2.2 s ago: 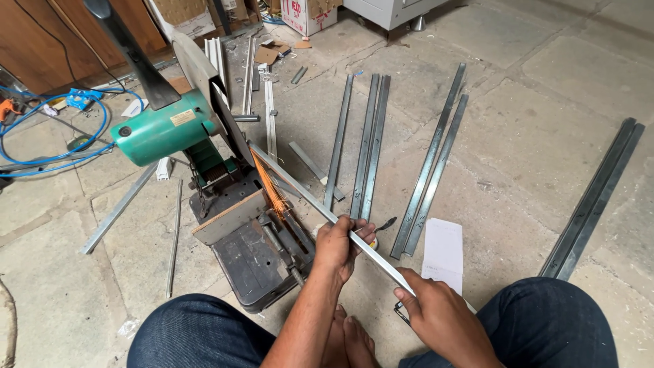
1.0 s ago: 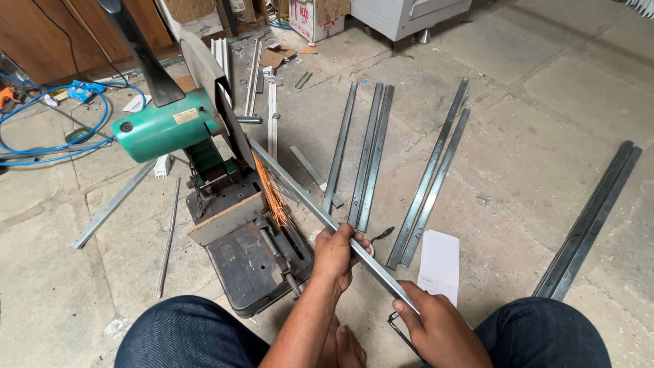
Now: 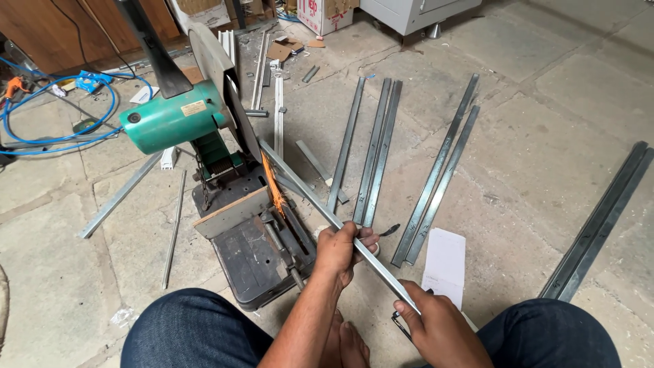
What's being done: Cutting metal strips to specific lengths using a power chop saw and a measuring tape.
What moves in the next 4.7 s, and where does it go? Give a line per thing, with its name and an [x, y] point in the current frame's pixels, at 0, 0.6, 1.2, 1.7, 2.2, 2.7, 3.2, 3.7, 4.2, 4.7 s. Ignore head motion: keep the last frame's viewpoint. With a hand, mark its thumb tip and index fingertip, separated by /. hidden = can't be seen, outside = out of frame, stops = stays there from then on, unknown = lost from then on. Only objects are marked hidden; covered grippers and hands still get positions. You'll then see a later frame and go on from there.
long galvanized metal channel strip: [362, 248] [355, 241] [344, 237] [349, 239] [333, 239] [315, 241] [316, 236] [318, 235] [321, 236] [325, 233]
left hand: [352, 223]/[363, 228] [357, 225]/[361, 232] [358, 229]/[359, 237] [354, 230]/[357, 235] [340, 231]/[338, 232] [321, 233]/[327, 237] [320, 231]/[326, 234] [325, 230]/[329, 233] [327, 228]/[331, 233] [332, 229]/[335, 232]
right hand: [396, 302]/[398, 283] [400, 304]/[400, 297] [395, 309]/[403, 305] [392, 310]/[395, 301] [364, 302]/[371, 292] [338, 291]/[349, 281] [334, 282]/[347, 268] [336, 280]/[354, 267] stops

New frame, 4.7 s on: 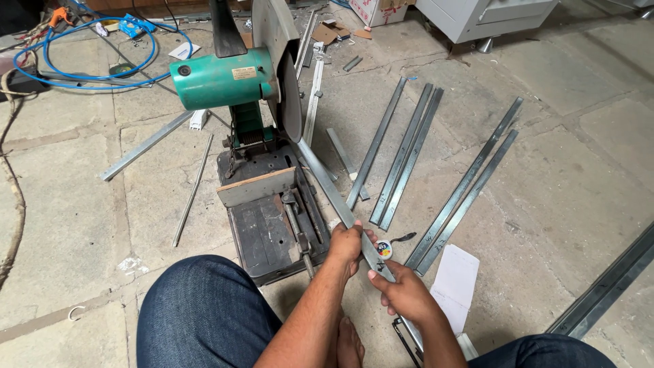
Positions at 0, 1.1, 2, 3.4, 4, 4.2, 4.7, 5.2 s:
long galvanized metal channel strip: [354, 225] [383, 218] [415, 225] [354, 222] [362, 228] [363, 230] [361, 227] [363, 234]
left hand: [360, 221]/[361, 225] [382, 222]/[384, 209] [405, 211]/[407, 215] [363, 218]/[359, 220] [373, 218]/[364, 221] [375, 221]/[369, 222] [372, 220]/[370, 225] [370, 220]/[375, 230]
right hand: [368, 274]/[379, 264] [416, 279]/[428, 259] [470, 281]/[479, 271] [383, 284]/[392, 278] [387, 286]/[398, 280] [391, 286]/[400, 277] [390, 286]/[400, 277] [401, 303]/[415, 277]

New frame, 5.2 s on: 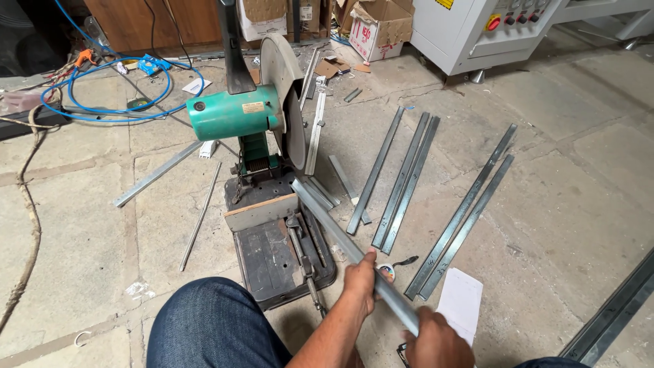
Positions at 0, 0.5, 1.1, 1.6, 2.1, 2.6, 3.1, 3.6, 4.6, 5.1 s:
long galvanized metal channel strip: [366, 266] [378, 258] [374, 257] [369, 260] [366, 259] [361, 261] [364, 263] [369, 259] [369, 259] [364, 263]
left hand: [373, 251]/[378, 262] [374, 250]/[378, 252] [373, 250]/[378, 249] [367, 251]/[372, 250] [366, 253]/[373, 252] [361, 247]/[365, 251] [364, 253]/[370, 254] [372, 249]/[377, 254] [370, 251]/[375, 254] [356, 251]/[364, 249]
right hand: [402, 337]/[417, 310] [416, 327]/[437, 336] [412, 322]/[433, 320] [400, 321]/[422, 319] [398, 322]/[419, 319] [401, 334]/[419, 318] [409, 334]/[416, 318] [414, 334]/[419, 316] [415, 334]/[420, 317] [420, 333]/[430, 299]

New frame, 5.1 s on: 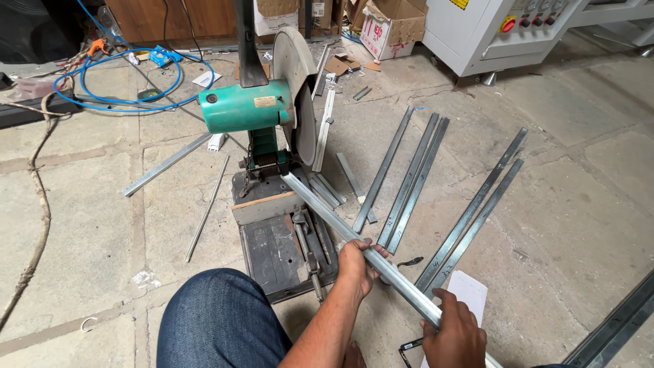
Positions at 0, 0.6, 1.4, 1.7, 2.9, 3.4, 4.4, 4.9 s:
long galvanized metal channel strip: [370, 256] [364, 263] [581, 206] [551, 143] [395, 231] [397, 233] [382, 242] [371, 243]
left hand: [362, 244]/[370, 242] [346, 227]/[350, 237] [360, 229]/[382, 243] [421, 233]/[426, 233] [381, 208]/[381, 212] [382, 209]/[383, 211] [369, 219]/[371, 218] [358, 219]/[360, 218]
right hand: [424, 327]/[435, 293] [401, 316]/[417, 298] [506, 230]/[531, 207] [579, 199]/[598, 167] [450, 300]/[463, 291] [449, 294]/[461, 288] [425, 304]/[434, 305] [411, 302]/[422, 301]

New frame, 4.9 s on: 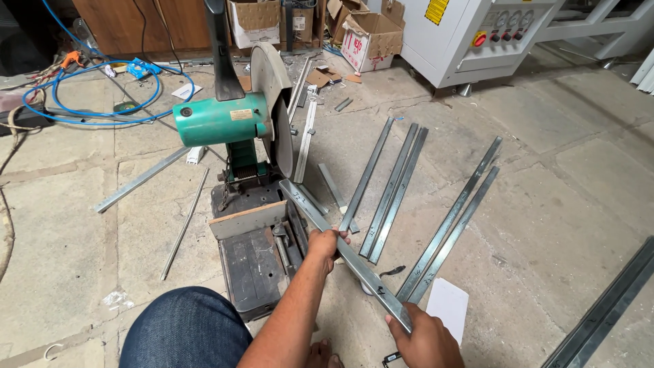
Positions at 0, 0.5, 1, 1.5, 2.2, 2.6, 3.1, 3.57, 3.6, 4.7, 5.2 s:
long galvanized metal channel strip: [347, 255] [365, 250] [372, 246] [377, 247] [381, 250] [379, 259] [381, 258] [377, 261] [377, 261] [377, 259] [363, 262]
left hand: [335, 229]/[337, 229] [356, 223]/[355, 229] [361, 222]/[363, 227] [360, 221]/[364, 229] [363, 221]/[368, 229] [356, 228]/[361, 233] [355, 236]/[356, 224] [355, 245]/[358, 234] [355, 245]/[358, 235] [361, 238]/[364, 242] [358, 234]/[353, 244]
right hand: [390, 318]/[402, 315] [406, 318]/[419, 304] [420, 311]/[432, 297] [425, 303]/[437, 295] [422, 304]/[438, 295] [417, 306]/[432, 305] [418, 310]/[436, 293] [418, 315]/[433, 296] [418, 315]/[433, 296] [419, 314]/[436, 308] [405, 326]/[420, 313]

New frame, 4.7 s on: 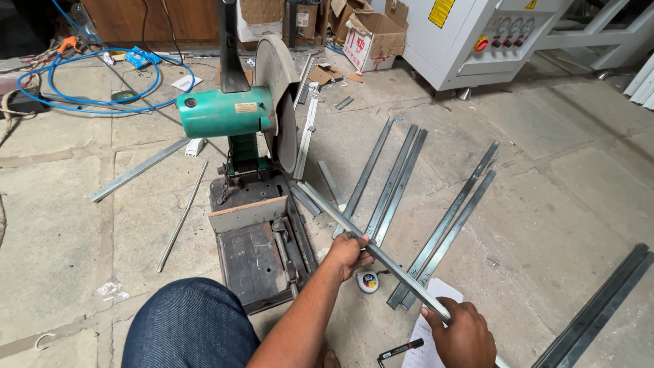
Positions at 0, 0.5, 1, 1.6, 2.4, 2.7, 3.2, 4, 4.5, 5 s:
long galvanized metal channel strip: [382, 257] [369, 259] [351, 254] [353, 253] [352, 254] [343, 253] [340, 261] [363, 256] [345, 252] [340, 249]
left hand: [367, 236]/[370, 240] [365, 231]/[359, 241] [344, 230]/[336, 234] [345, 229]/[341, 230] [345, 230]/[340, 232] [336, 228]/[332, 230] [321, 234]/[334, 237] [346, 230]/[349, 230] [333, 227]/[333, 228] [333, 228]/[332, 227]
right hand: [424, 311]/[439, 306] [410, 323]/[424, 310] [382, 314]/[395, 314] [382, 312]/[401, 313] [381, 313]/[399, 314] [375, 316]/[388, 311] [388, 337]/[389, 300] [407, 338]/[421, 317] [374, 315]/[386, 309] [363, 309]/[374, 307]

